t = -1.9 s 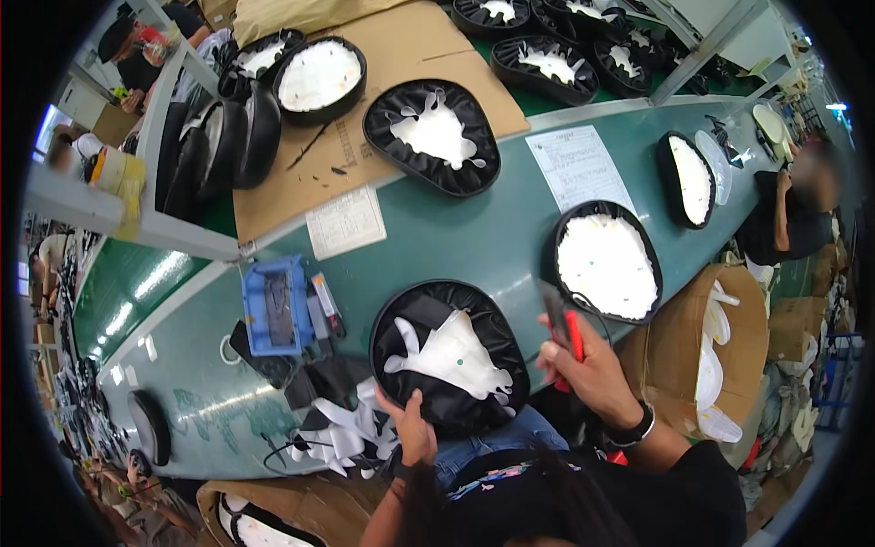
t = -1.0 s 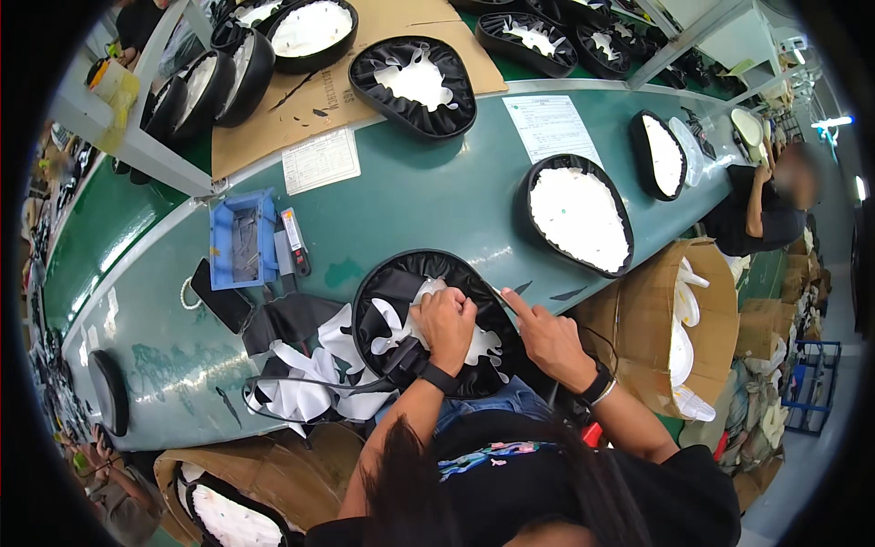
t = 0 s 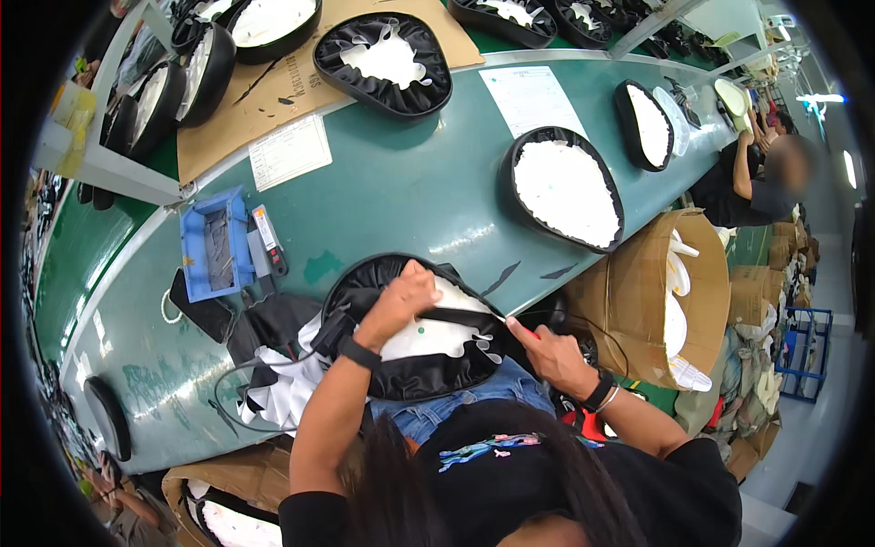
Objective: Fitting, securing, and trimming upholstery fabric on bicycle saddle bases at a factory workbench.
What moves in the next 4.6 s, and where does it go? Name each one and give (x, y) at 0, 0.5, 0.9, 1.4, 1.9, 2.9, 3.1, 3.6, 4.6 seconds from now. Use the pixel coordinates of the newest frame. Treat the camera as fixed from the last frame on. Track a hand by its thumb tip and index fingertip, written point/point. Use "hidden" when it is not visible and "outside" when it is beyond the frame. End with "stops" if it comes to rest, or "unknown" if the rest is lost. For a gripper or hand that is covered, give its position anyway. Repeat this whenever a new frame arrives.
black saddle with white base: (413, 328) (401, 319) (394, 310) (412, 341) (375, 307) (380, 345) (381, 343) (372, 330) (371, 299)
red utility knife: (517, 325) (506, 321) (493, 322) (458, 266) (493, 352) (471, 287) (466, 301) (462, 293) (479, 305)
left hand: (443, 296)/(427, 308) (463, 278)/(458, 285) (458, 249)/(442, 261) (414, 273)/(407, 267) (364, 279)/(344, 281) (434, 321)/(424, 326) (429, 322)/(418, 332) (433, 290)/(418, 295) (438, 268)/(420, 269)
right hand: (531, 349)/(512, 317) (518, 346)/(508, 312) (497, 347)/(504, 307) (487, 282)/(459, 255) (498, 379)/(498, 338) (474, 318)/(452, 274) (488, 319)/(448, 299) (488, 314)/(465, 283) (485, 330)/(482, 290)

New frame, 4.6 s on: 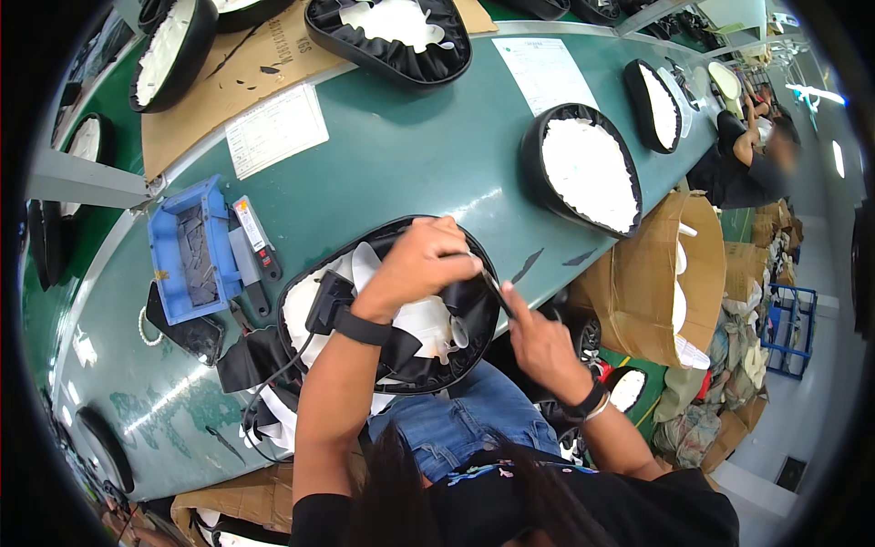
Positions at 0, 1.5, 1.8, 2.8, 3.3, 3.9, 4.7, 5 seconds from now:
black saddle with white base: (390, 308) (445, 314) (368, 317) (440, 317) (415, 315) (180, 455) stops
black saddle with white base: (390, 33) (390, 33) (390, 33) (390, 33) (390, 33) (385, 19) (449, 338) (451, 347)
red utility knife: (505, 301) (521, 361) (564, 316) (490, 259) (500, 249) (450, 63) (518, 274) (516, 279)
pile of black and white fabric scraps: (260, 383) (260, 383) (260, 383) (260, 383) (330, 408) hidden hidden hidden
left hand: (469, 266)/(445, 267) (167, 376)/(194, 367) (284, 357)/(279, 344) (456, 267)/(452, 283) (391, 446)/(370, 440) (202, 459)/(208, 434) (388, 363)/(369, 354) (458, 287)/(445, 300)
right hand: (511, 327)/(509, 284) (521, 388)/(530, 344) (529, 338)/(547, 298) (514, 285)/(493, 251) (479, 275)/(487, 259) (442, 81)/(445, 55) (512, 293)/(504, 270) (521, 300)/(516, 263)

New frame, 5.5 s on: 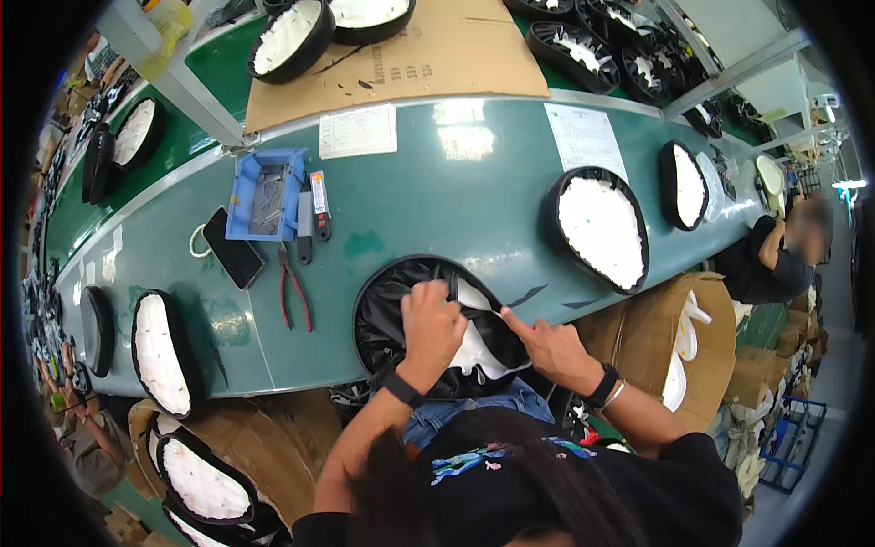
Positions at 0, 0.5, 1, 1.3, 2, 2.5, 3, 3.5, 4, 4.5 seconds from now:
black saddle with white base: (437, 328) (443, 331) (438, 311) (436, 299) (438, 308) (423, 259) (429, 296) (420, 318) (422, 310) (405, 311)
red utility knife: (507, 315) (525, 336) (523, 323) (518, 325) (482, 254) (511, 297) (540, 354) (471, 261) (514, 304) (507, 314)
left hand: (462, 317)/(452, 318) (489, 348)/(468, 340) (500, 295)/(489, 296) (509, 286)/(492, 287) (441, 267)/(434, 261) (433, 234)/(414, 241) (322, 262)/(314, 251) (466, 303)/(453, 297) (450, 315)/(437, 332) (449, 295)/(440, 315)
right hand: (530, 338)/(506, 306) (537, 357)/(526, 326) (532, 346)/(532, 310) (522, 350)/(530, 317) (509, 267)/(481, 245) (523, 322)/(515, 280) (527, 364)/(544, 331) (478, 300)/(464, 254) (532, 324)/(497, 299) (524, 332)/(506, 301)

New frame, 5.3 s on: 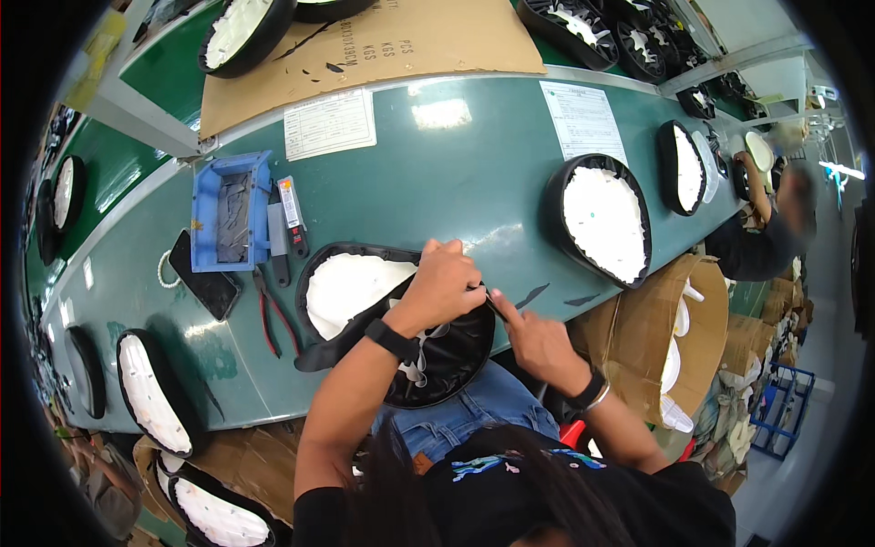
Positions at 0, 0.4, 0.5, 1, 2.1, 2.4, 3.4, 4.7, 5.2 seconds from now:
black saddle with white base: (396, 324) (405, 304) (400, 300) (411, 290) (428, 313) (398, 328) (379, 347) (147, 408) (147, 408)
red utility knife: (495, 304) (504, 298) (503, 287) (500, 300) (515, 357) (514, 356) (468, 322) (347, 338) (290, 383)
red-handled pliers: (272, 310) (272, 310) (272, 310) (272, 310) (272, 310) (272, 310) (272, 310) (272, 310) (273, 290)
left hand: (482, 292)/(463, 294) (488, 273)/(480, 275) (485, 277)/(476, 272) (420, 225)/(403, 239) (214, 275)/(239, 294) (298, 299)/(296, 288) (375, 342)/(373, 353) (247, 425)/(239, 409) (319, 401)/(317, 386)
right hand: (513, 335)/(499, 297) (516, 326)/(507, 286) (517, 311)/(506, 270) (517, 329)/(508, 290) (520, 384)/(527, 342) (512, 375)/(518, 336) (497, 356)/(474, 314) (338, 336)/(332, 336) (288, 329)/(290, 302)

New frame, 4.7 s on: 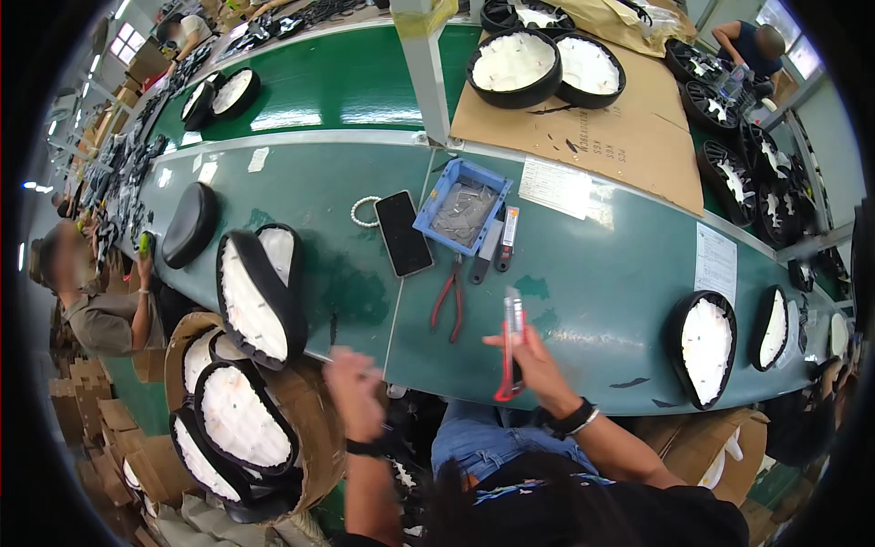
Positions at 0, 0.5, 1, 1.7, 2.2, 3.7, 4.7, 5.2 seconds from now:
black saddle with white base: (727, 182) (727, 182) (727, 182) (727, 182) (727, 182) (639, 316) (600, 383) (606, 382)
red utility knife: (513, 342) (441, 353) (491, 373) (480, 369) (454, 340) (637, 346) (633, 374) (632, 383)
red-handled pliers: (450, 295) (451, 281) (544, 351) (521, 349) (481, 267) (482, 287) stops
left hand: (364, 366)/(361, 350) (460, 378)/(459, 367) (495, 408)/(496, 391) (487, 403)/(487, 388) (458, 365)/(463, 359) (541, 301)/(529, 289) (598, 371)/(589, 373) (610, 379)/(605, 374)
right hand: (511, 336)/(498, 336) (445, 316)/(458, 298) (545, 378)/(555, 369) (535, 374)/(542, 361) (478, 281)/(478, 297) (637, 357)/(640, 350) (629, 396)/(632, 366) (631, 407)/(635, 378)

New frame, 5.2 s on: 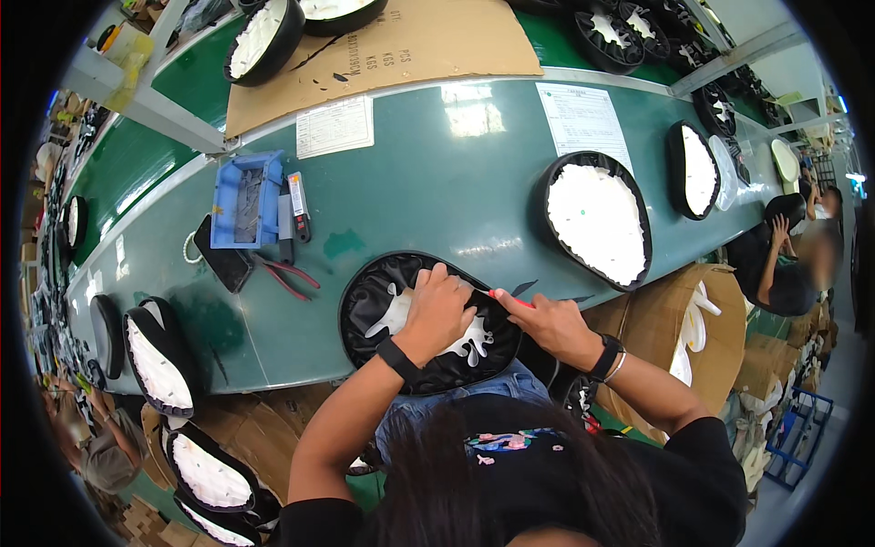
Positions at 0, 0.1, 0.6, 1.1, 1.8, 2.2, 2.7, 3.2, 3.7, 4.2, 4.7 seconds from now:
black saddle with white base: (429, 324) (433, 326) (443, 317) (432, 308) (423, 309) (359, 158) (427, 314) (419, 308) (435, 254) (433, 279) (444, 272)
red utility knife: (503, 298) (519, 312) (517, 325) (511, 361) (487, 274) (522, 338) (535, 321) (487, 261) (514, 344) (514, 328) (506, 306)
left hand: (473, 303)/(462, 300) (466, 312)/(448, 314) (466, 289)/(463, 296) (492, 289)/(475, 293) (454, 277)/(442, 280) (378, 260)/(365, 266) (324, 280)/(317, 270) (475, 323)/(464, 321) (442, 319)/(430, 329) (495, 294)/(476, 291) (477, 293)/(456, 285)
right hand: (517, 324)/(503, 292) (528, 333)/(516, 304) (521, 360)/(525, 325) (504, 383)/(523, 350) (512, 305)/(492, 274) (516, 367)/(527, 330) (505, 347)/(535, 308) (486, 287)/(486, 245) (515, 371)/(520, 338) (503, 355)/(523, 322) (506, 340)/(519, 306)

